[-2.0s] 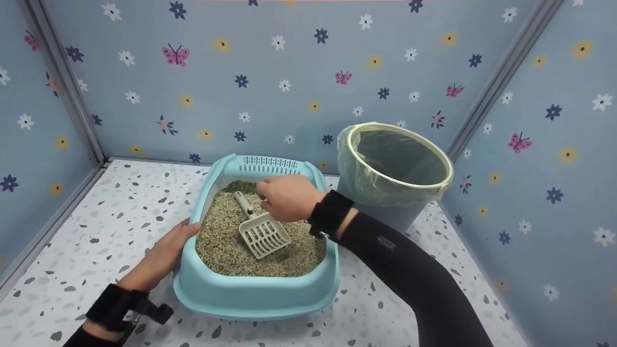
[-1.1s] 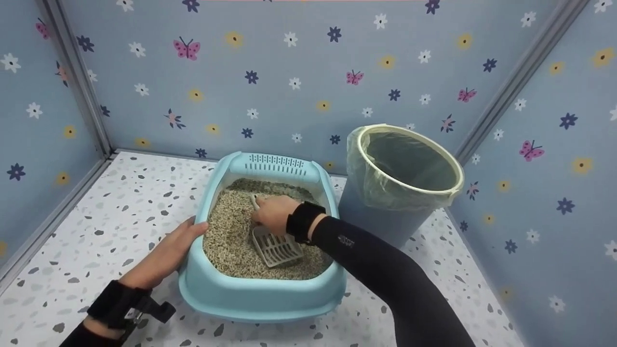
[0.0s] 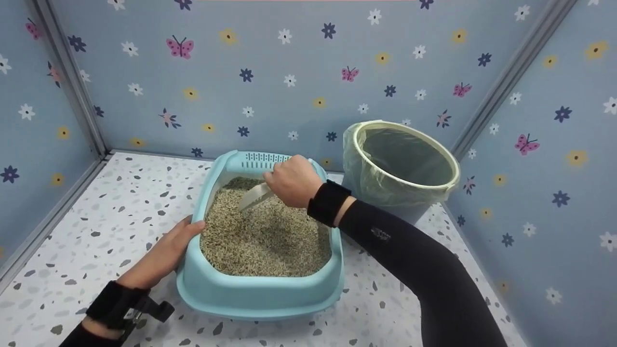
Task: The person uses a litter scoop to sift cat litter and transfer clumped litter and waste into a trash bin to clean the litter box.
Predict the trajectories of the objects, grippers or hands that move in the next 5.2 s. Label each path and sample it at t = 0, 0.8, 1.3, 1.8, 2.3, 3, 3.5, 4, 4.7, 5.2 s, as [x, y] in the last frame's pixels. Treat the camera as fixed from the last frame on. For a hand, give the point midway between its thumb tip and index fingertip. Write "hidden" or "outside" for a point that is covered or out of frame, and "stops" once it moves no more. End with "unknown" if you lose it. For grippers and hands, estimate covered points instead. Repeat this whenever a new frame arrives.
beige slotted litter scoop: [255, 197] [251, 184] [246, 182] [238, 194] [252, 217] [253, 185] [258, 207] [264, 201] [272, 194] [287, 208]
right hand: [271, 180] [264, 195] [256, 193] [254, 204] [278, 216] [271, 193] [279, 206] unknown

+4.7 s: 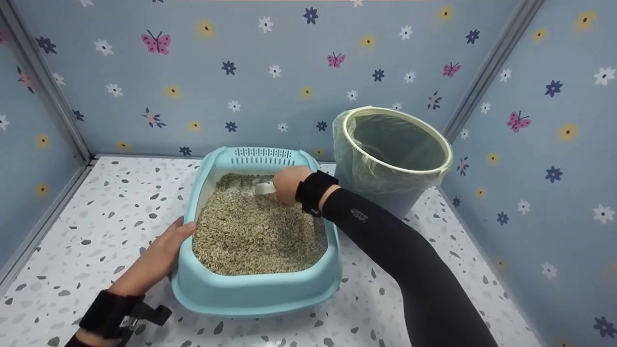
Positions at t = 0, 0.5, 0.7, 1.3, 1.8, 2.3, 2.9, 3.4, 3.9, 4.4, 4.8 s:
beige slotted litter scoop: [264, 189] [279, 203] [283, 206] [275, 182] [286, 195] [307, 201] [312, 215] [316, 226] [315, 232] [315, 234] [313, 237]
right hand: [281, 189] [297, 197] [299, 199] [289, 184] [296, 191] [304, 185] [282, 186] [285, 198] [303, 201] [310, 200] [309, 205]

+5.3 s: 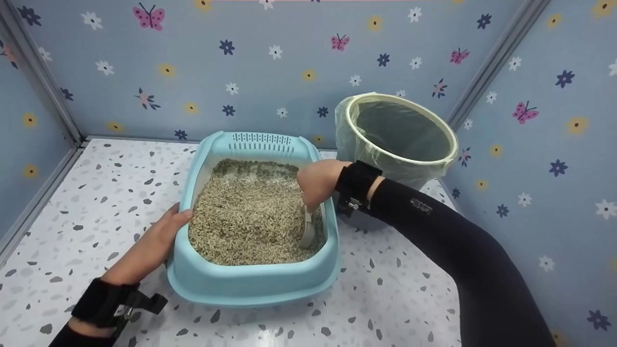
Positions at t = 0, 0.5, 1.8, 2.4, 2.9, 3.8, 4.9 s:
beige slotted litter scoop: [308, 230] [300, 234] [295, 239] [269, 247] [261, 250] [243, 249] [239, 190]
right hand: [307, 196] [301, 200] [294, 209] [277, 220] [267, 237] [247, 240] [269, 191]

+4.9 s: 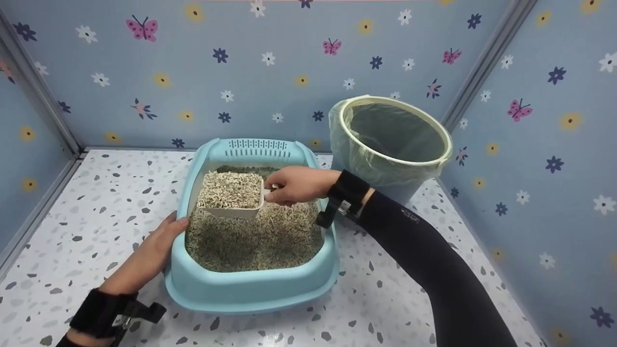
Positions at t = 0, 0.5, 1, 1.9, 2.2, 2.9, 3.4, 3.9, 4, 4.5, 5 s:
beige slotted litter scoop: [234, 197] [249, 194] [263, 192] [292, 203] [292, 205] [288, 209] [292, 211] [293, 212] [292, 213] [294, 210] [287, 213]
right hand: [264, 196] [279, 193] [288, 192] [313, 204] [313, 206] [313, 210] stops

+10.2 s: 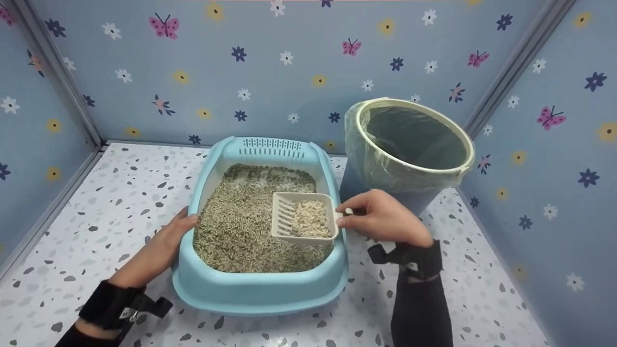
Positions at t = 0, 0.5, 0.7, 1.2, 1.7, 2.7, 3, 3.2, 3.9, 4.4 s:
beige slotted litter scoop: [306, 217] [294, 222] [300, 219] [306, 219] [293, 225] [296, 224] [294, 225] [298, 223] [294, 216] [322, 180]
right hand: [324, 218] [322, 219] [322, 219] [322, 219] [321, 220] [320, 221] [317, 224] [320, 223] [319, 217] [347, 186]

